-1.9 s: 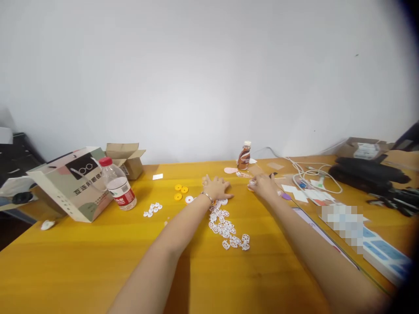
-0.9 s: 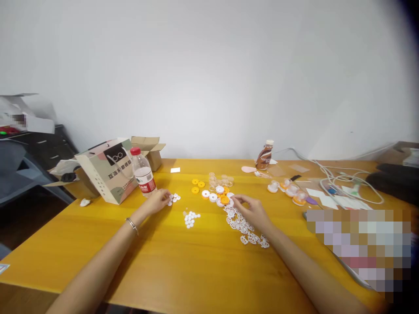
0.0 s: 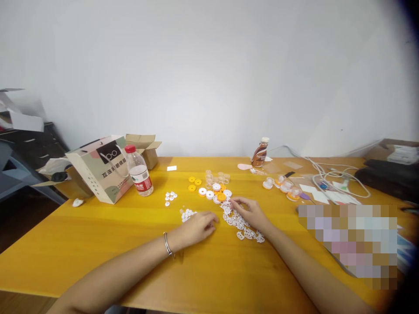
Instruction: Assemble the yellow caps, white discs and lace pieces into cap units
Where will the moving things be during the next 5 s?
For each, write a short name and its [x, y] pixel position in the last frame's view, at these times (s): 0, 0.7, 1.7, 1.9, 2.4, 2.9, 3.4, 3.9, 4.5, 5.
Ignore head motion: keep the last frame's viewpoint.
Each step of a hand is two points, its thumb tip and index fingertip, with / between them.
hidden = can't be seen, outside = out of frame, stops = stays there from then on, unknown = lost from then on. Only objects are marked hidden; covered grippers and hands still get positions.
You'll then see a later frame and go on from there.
yellow cap: [192, 188] [209, 214] [211, 228] stops
small white disc: [182, 212] [211, 228] hidden hidden hidden hidden hidden hidden hidden hidden
left hand: [215, 226]/[218, 224] [207, 216]/[208, 206] [183, 207]/[184, 210] [186, 207]/[183, 210] [184, 204]/[183, 206] [209, 227]/[209, 227] [210, 227]/[210, 227] stops
right hand: [232, 202]/[228, 204] [233, 202]/[228, 203] [222, 219]/[219, 220] [216, 231]/[214, 221] [214, 232]/[210, 223] [213, 234]/[208, 222] [213, 234]/[209, 222] [213, 235]/[210, 221] [213, 234]/[209, 220] [212, 234]/[209, 225]

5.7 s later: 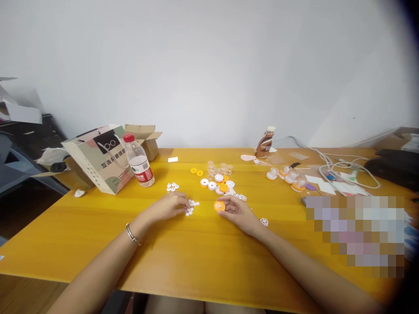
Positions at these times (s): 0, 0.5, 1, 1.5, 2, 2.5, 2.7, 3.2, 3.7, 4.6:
yellow cap: [219, 207] [216, 208] [218, 209] [219, 207] [217, 208] [215, 211] [214, 213] [213, 215] [213, 214] [235, 191]
left hand: [189, 210]/[190, 211] [208, 211]/[208, 211] [203, 202]/[202, 202] [200, 204]/[199, 205] [204, 209]/[209, 208] [209, 207]/[212, 207] [211, 208]/[213, 209] [213, 210]/[211, 211] [214, 207]/[209, 204] [225, 187]/[225, 188]
right hand: [219, 212]/[218, 201] [216, 215]/[215, 202] [217, 211]/[217, 204] [218, 210]/[218, 202] [218, 210]/[214, 203] [215, 214]/[212, 205] [214, 216]/[211, 203] [213, 218]/[213, 205] [215, 219]/[212, 208] [233, 195]/[236, 185]

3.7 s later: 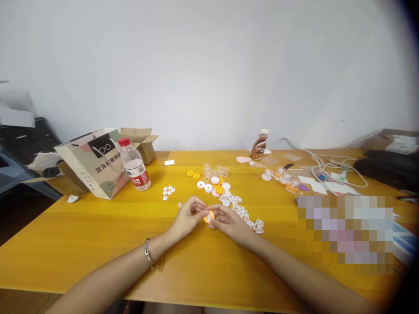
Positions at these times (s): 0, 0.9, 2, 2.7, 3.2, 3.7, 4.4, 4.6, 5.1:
yellow cap: [209, 216] [230, 193] [234, 190] [227, 198] [221, 205] [221, 206] [219, 211] [218, 212] hidden
orange-yellow cap: [219, 190] hidden [210, 206] stops
white cap: [215, 180] [215, 180] [215, 180] [214, 188] [212, 202] [215, 205] [215, 209] [215, 210] [211, 220]
left hand: [209, 210]/[205, 207] [221, 190]/[221, 190] [212, 205]/[213, 199] [212, 189]/[211, 189] [212, 207]/[216, 194] [214, 211]/[220, 198] [214, 214]/[219, 204] [214, 215]/[219, 205] [212, 228]/[219, 219]
right hand: [210, 221]/[207, 211] [228, 197]/[231, 188] [231, 194]/[235, 185] [223, 202]/[227, 192] [219, 211]/[217, 200] [217, 214]/[215, 201] [219, 216]/[215, 207] [218, 216]/[215, 208] [236, 195]/[237, 190]

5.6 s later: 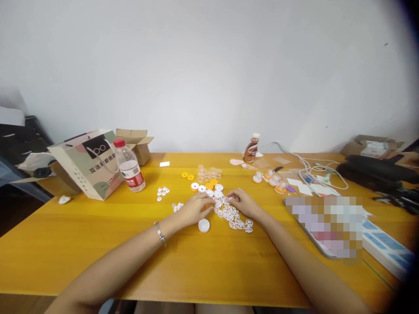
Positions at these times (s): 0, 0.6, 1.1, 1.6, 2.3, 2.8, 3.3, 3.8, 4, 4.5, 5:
white lace piece: hidden [224, 196] [214, 207] [211, 203] [211, 203] [215, 202] [226, 191] [217, 202] [216, 203] [209, 207] [202, 212]
white lace piece: hidden hidden hidden hidden hidden hidden [224, 216] [211, 207] [213, 208] hidden hidden
left hand: [214, 209]/[219, 207] [216, 211]/[218, 214] [206, 202]/[207, 202] [205, 199]/[208, 193] [208, 202]/[211, 197] [214, 207]/[218, 197] [225, 219]/[225, 217] [210, 212]/[215, 206] [211, 211]/[218, 205] [212, 213]/[219, 204] [204, 213]/[211, 211]
right hand: [228, 201]/[228, 198] [226, 194]/[225, 193] [215, 204]/[215, 200] [214, 204]/[214, 201] [215, 205]/[214, 201] [217, 201]/[218, 200] [230, 191]/[230, 190] [219, 203]/[218, 201] [217, 205]/[215, 203] [217, 206]/[217, 200] [209, 220]/[210, 205]

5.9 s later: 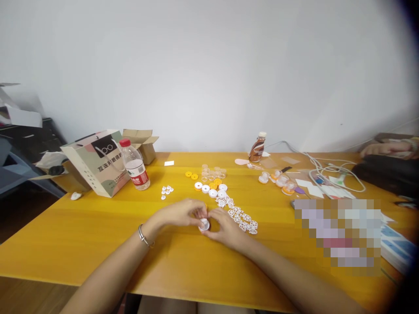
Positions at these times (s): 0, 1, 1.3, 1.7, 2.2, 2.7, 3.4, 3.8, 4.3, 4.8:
white cap: [204, 225] [216, 206] [214, 208] [210, 213] [211, 208] [248, 181] [263, 179] hidden hidden hidden
white cap: [198, 186] [198, 186] [198, 186] [198, 186] [198, 186] [198, 186] [198, 186] [198, 186] [198, 184] [199, 218]
small white disc: hidden hidden hidden hidden hidden hidden [164, 194] [177, 205] [198, 223] [198, 223]
white lace piece: [204, 221] [214, 201] hidden hidden hidden hidden hidden hidden hidden hidden
clear plastic dome cover: hidden [202, 184] [209, 203] [210, 207] [209, 204] [249, 178] [263, 176] hidden hidden hidden
left hand: [204, 220]/[206, 216] [205, 185]/[205, 181] [212, 205]/[212, 199] [208, 207]/[213, 201] [207, 209]/[213, 199] [184, 186]/[195, 177] [163, 195]/[164, 193] [197, 220]/[196, 220] [200, 187]/[199, 184] [201, 224]/[202, 213]
right hand: [205, 231]/[205, 222] [212, 210]/[211, 200] [212, 212]/[213, 201] [213, 214]/[218, 204] [213, 214]/[217, 204] [245, 184]/[249, 180] [263, 179]/[276, 175] [255, 180]/[261, 174] [248, 183]/[252, 176] [243, 184]/[247, 176]

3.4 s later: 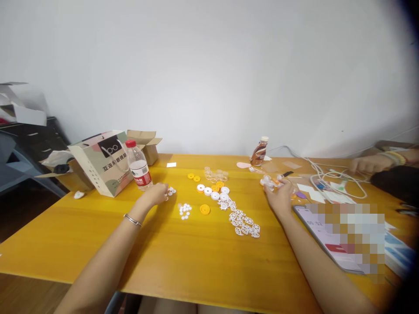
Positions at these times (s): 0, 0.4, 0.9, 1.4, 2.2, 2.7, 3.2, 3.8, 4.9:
white cap: [200, 188] [200, 188] [201, 187] [203, 220] [210, 228] [186, 202] [196, 216] [196, 230] [202, 227]
small white disc: [166, 195] [180, 207] [201, 225] [201, 225] [201, 225] [201, 225] [201, 225] hidden hidden
left hand: [166, 196]/[166, 194] [200, 222]/[199, 222] [202, 189]/[202, 187] [205, 226]/[206, 215] [206, 229]/[208, 230] [182, 204]/[184, 206] [192, 220]/[195, 222] [176, 201]/[179, 203] [201, 227]/[198, 229]
right hand: [266, 183]/[278, 179] [258, 184]/[263, 178] [251, 186]/[254, 180] [246, 187]/[250, 180] [227, 201]/[224, 199] [191, 239]/[182, 221] [213, 219]/[208, 221] [204, 238]/[194, 232] [205, 231]/[204, 226]

